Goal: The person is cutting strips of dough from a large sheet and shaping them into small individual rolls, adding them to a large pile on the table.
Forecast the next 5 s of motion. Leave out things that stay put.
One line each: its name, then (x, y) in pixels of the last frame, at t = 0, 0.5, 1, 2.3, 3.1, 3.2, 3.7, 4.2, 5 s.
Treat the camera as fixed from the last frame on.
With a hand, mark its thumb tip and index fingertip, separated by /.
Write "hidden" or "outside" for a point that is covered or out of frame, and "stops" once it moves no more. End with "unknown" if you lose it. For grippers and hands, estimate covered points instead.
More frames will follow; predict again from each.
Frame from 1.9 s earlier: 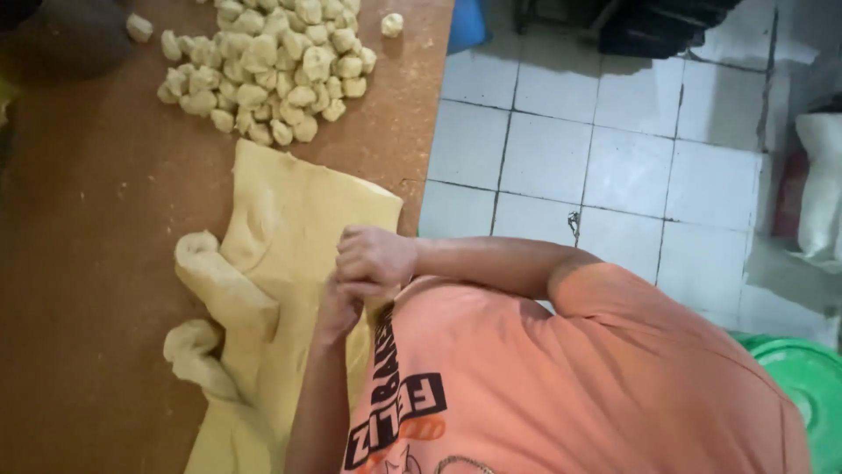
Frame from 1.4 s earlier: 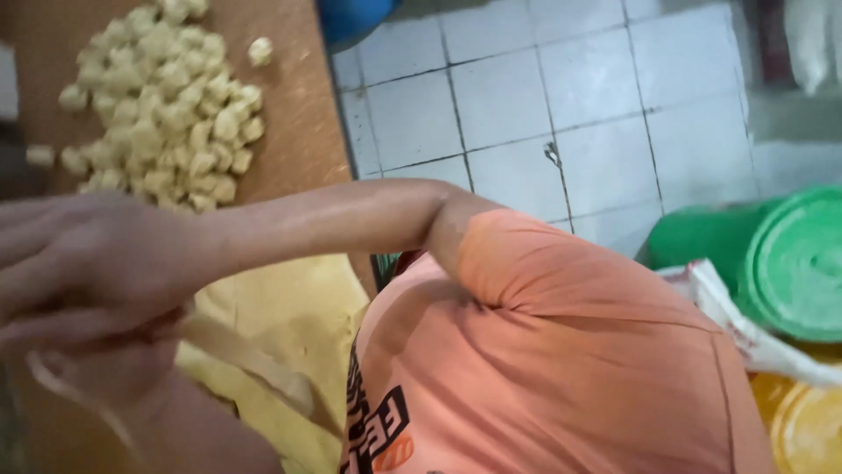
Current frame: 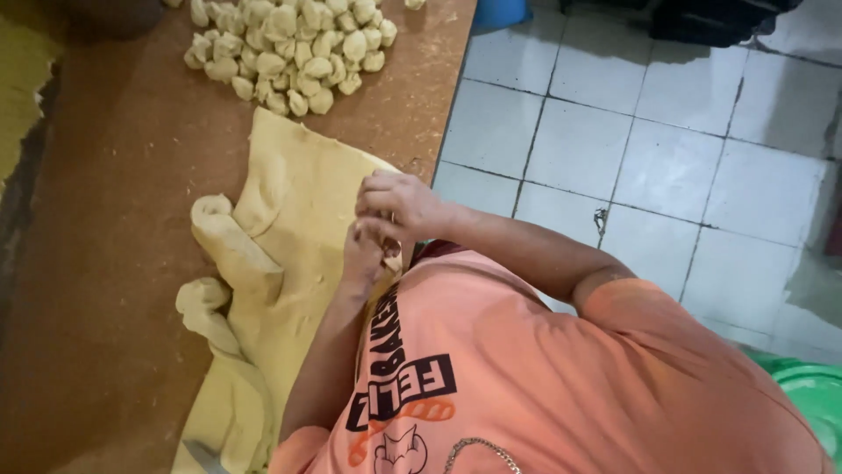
long dough strip: (391, 258) (389, 249) (369, 274) (369, 303) (244, 271) (200, 252) (361, 187) (392, 148) (379, 174)
left hand: (373, 225)/(387, 228) (396, 258)/(401, 243) (357, 227)/(375, 248) (368, 300)/(372, 298) (243, 257)/(253, 231) (194, 236)/(229, 213) (359, 207)/(355, 197) (413, 196)/(417, 176) (408, 228)/(405, 228)
right hand: (361, 215)/(370, 213) (352, 181)/(349, 144) (318, 239)/(345, 241) (314, 229)/(324, 219) (224, 270)/(212, 246) (177, 245)/(162, 215) (309, 208)/(321, 193) (362, 119)/(353, 89) (354, 121)/(358, 97)

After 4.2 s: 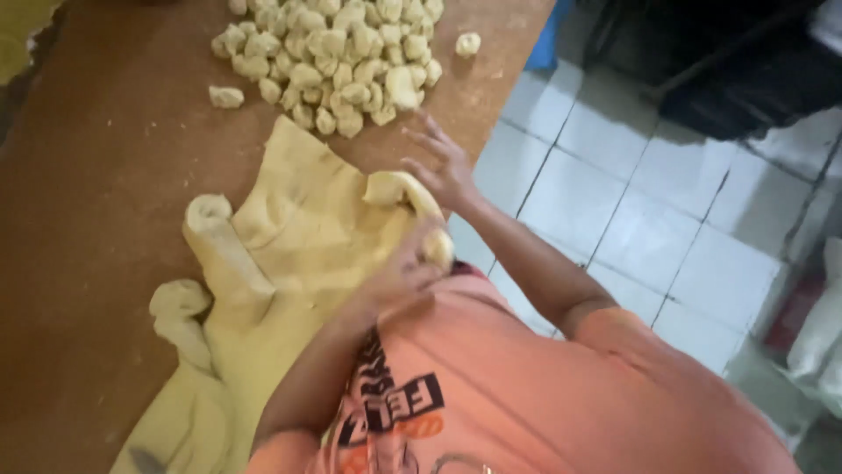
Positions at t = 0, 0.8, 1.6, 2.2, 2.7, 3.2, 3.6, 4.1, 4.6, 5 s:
long dough strip: (424, 208) (405, 230) (360, 273) (410, 279) (430, 264) (414, 266) (426, 294) (398, 313) (410, 317) (417, 297)
left hand: (436, 261)/(443, 240) (424, 290)/(420, 288) (348, 249)/(356, 240) (406, 246)/(421, 253) (429, 269)/(438, 274) (406, 226)/(412, 237) (436, 295)/(420, 298) (387, 255)/(397, 285) (406, 322)/(421, 305) (400, 251)/(412, 280)
right hand: (398, 171)/(395, 140) (388, 170)/(397, 146) (352, 233)/(358, 239) (392, 261)/(408, 258) (403, 164)/(416, 158) (393, 225)/(408, 230) (398, 168)/(415, 162) (360, 283)/(370, 272) (387, 199)/(392, 175) (373, 275)/(385, 255)

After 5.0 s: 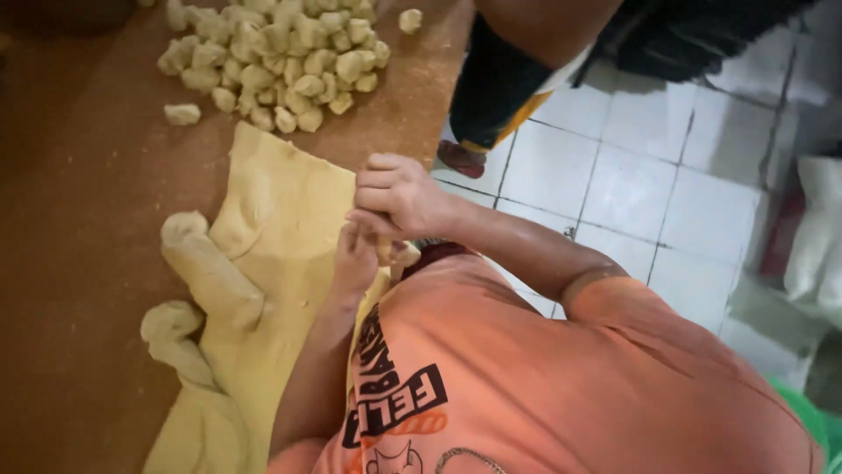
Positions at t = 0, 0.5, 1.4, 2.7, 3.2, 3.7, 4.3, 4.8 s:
long dough strip: (401, 255) (404, 223) hidden (331, 237) (309, 201) (350, 230) (384, 278) (402, 237)
left hand: (379, 218)/(397, 243) (406, 220)/(405, 221) (415, 215)/(414, 222) (327, 265)/(303, 244) (300, 207)/(259, 191) (377, 251)/(350, 231) (387, 210)/(405, 225) (407, 235)/(405, 251)
right hand: (351, 232)/(361, 215) (352, 161)/(372, 157) (346, 159)/(364, 163) (370, 228)/(359, 215) (311, 188)/(282, 156) (374, 221)/(356, 198) (357, 230)/(361, 221) (354, 169)/(373, 167)

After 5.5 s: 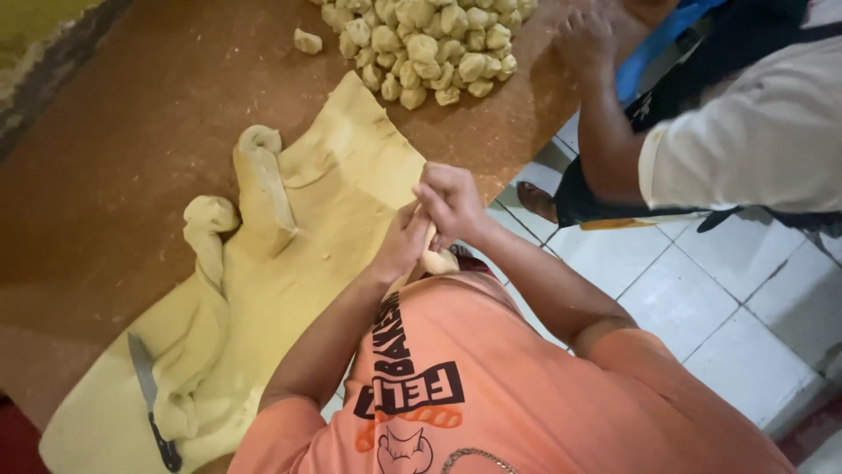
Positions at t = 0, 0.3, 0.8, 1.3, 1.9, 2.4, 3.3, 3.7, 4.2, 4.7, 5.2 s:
long dough strip: (433, 250) (463, 262) (456, 240) (477, 207) (473, 206) (442, 247) (384, 326) hidden hidden hidden hidden
thick rolled dough strip: (264, 188) (264, 188) (264, 188) (264, 188) (264, 188) (264, 188) (264, 188) (264, 188) (264, 188) (264, 172) (223, 263)
left hand: (428, 206)/(441, 226) (474, 261)/(467, 267) (449, 192)/(468, 212) (490, 225)/(487, 213) (482, 198)/(482, 209) (455, 262)/(454, 249) (386, 337)/(397, 321) (369, 346)/(389, 315) (326, 251)/(302, 226) (251, 204)/(243, 204) (234, 337)/(227, 311)
right hand: (415, 187)/(431, 203) (412, 154)/(422, 135) (441, 181)/(447, 191) (481, 160)/(483, 146) (474, 156)/(479, 175) (458, 273)/(454, 268) (407, 265)/(415, 253) (385, 273)/(393, 308) (411, 157)/(411, 144) (316, 177)/(308, 167) (224, 243)/(205, 237)

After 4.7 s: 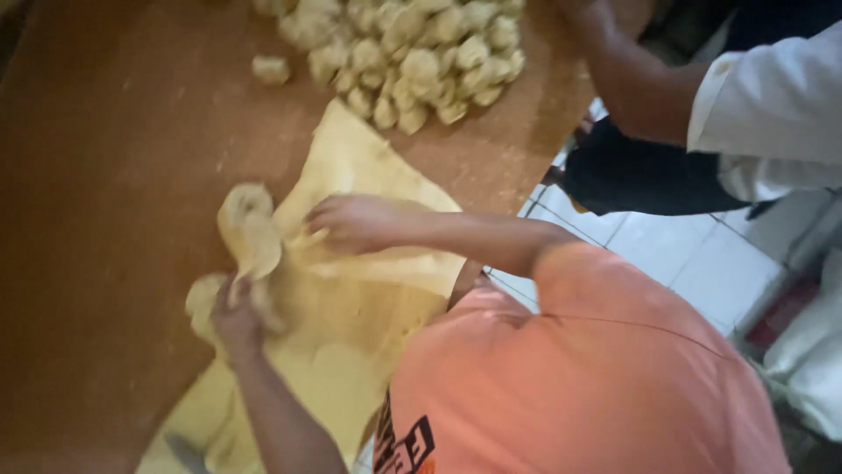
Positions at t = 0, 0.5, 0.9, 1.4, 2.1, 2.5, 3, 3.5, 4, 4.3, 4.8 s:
thick rolled dough strip: (253, 240) (267, 396) (314, 388) (341, 382) (341, 382) (362, 306) (402, 291) (348, 315) (310, 376) (303, 364) (348, 366)
twisted dough strip: (217, 349) (217, 349) (217, 349) (263, 378) (270, 385) (282, 342) stops
left hand: (249, 278)/(237, 275) (297, 455)/(280, 430) (286, 448)/(258, 430) (271, 466)/outside outside (379, 325)/(337, 302) (383, 310)/(359, 288) (339, 361)/(321, 343) (295, 432)/(257, 428) (270, 429)/(235, 432) (409, 303)/(388, 279)
right hand: (323, 249)/(309, 236) (252, 360)/(225, 353) (377, 334)/(343, 301) (260, 323)/(202, 298) (286, 303)/(258, 273) (418, 261)/(397, 225) (450, 228)/(459, 205) (325, 246)/(304, 207) (360, 248)/(333, 210) (347, 250)/(334, 211) (442, 249)/(428, 206)

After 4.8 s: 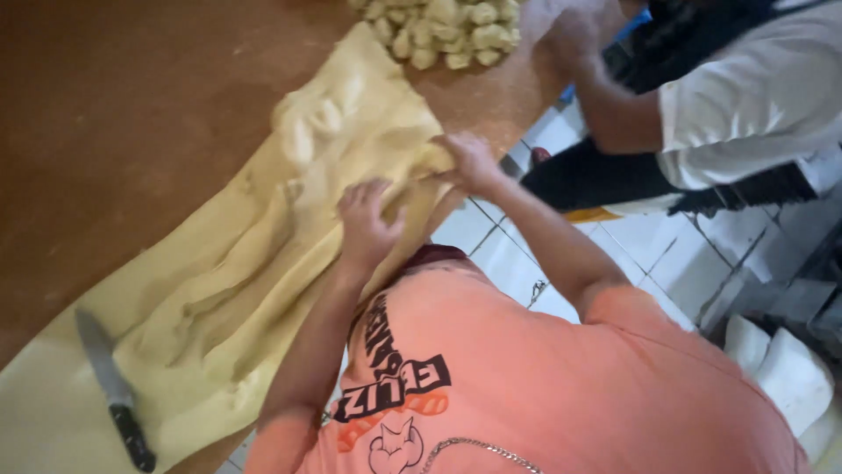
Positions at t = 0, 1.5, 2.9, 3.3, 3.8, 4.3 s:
thick rolled dough strip: (335, 250) (353, 230) (431, 222) (370, 248) (397, 239) (377, 247)
left hand: (403, 213)/(389, 184) (426, 207)/(415, 188) (436, 180)/(443, 189) (427, 173)/(437, 191) (459, 228)/(460, 211) (408, 187)/(427, 206)
right hand: (436, 185)/(432, 141) (483, 155)/(478, 137) (440, 170)/(430, 175) (418, 149)/(426, 171) (409, 123)/(419, 107) (414, 192)/(416, 189)

